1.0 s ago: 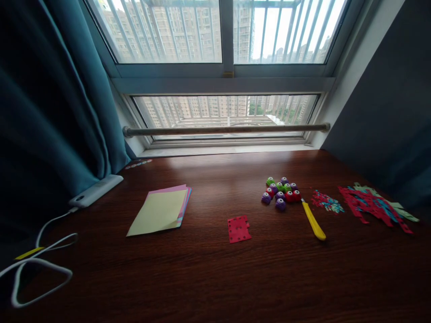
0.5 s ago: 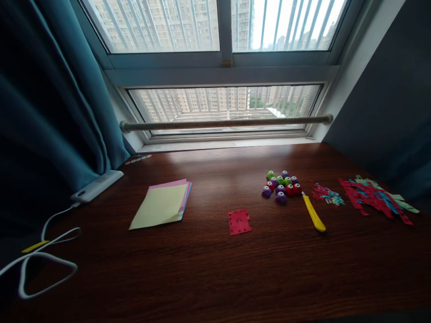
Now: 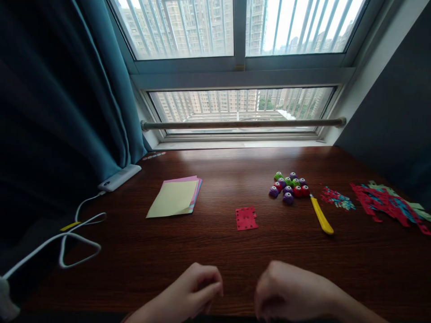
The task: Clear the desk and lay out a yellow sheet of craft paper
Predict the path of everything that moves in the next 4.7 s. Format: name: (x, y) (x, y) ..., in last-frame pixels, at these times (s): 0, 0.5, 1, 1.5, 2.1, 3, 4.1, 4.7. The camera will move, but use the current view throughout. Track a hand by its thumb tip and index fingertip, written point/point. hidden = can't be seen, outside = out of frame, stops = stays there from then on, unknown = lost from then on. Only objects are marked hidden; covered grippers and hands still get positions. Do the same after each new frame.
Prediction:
small red punched paper square: (246, 218) (246, 220) (247, 224) (246, 225) (247, 225) (391, 199) hidden hidden
left hand: (219, 289)/(216, 305) (240, 219)/(236, 210) (239, 220)/(236, 215) (238, 220)/(235, 218) (238, 220)/(236, 210) (237, 212)/(236, 206) stops
right hand: (259, 305)/(258, 309) (253, 215)/(250, 204) (253, 216)/(250, 206) (254, 212)/(251, 207) (255, 213)/(252, 208) (402, 208)/(415, 203) (290, 183)/(294, 175) (277, 174)/(282, 173)

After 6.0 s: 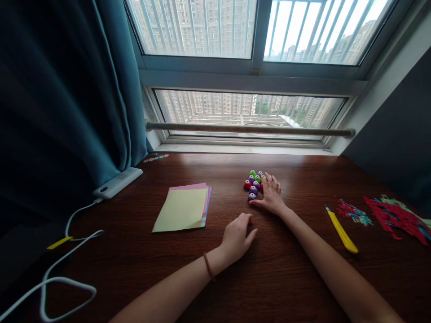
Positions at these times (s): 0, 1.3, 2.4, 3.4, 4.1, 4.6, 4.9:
yellow craft knife: (341, 231) (337, 228) (367, 242) stops
left hand: (255, 230)/(254, 221) (255, 229)/(254, 219) (256, 229)/(255, 219) (256, 231)/(257, 221) (246, 221)/(249, 215) (206, 219)/(198, 207) (202, 218)/(193, 203)
right hand: (251, 202)/(262, 177) (336, 234)/(338, 234) (328, 220)/(329, 216) (316, 221)/(313, 216) (264, 238)/(259, 233) stops

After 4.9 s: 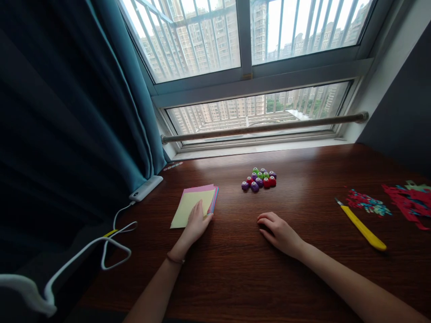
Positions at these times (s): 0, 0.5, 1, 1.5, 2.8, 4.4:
yellow craft paper sheet: (193, 207) (190, 208) (217, 209) (250, 209) (252, 209) (268, 217)
right hand: (263, 230)/(258, 226) (263, 230)/(258, 226) (263, 228)/(258, 219) (266, 218)/(265, 205) (273, 211)/(272, 210) (290, 212)/(291, 203)

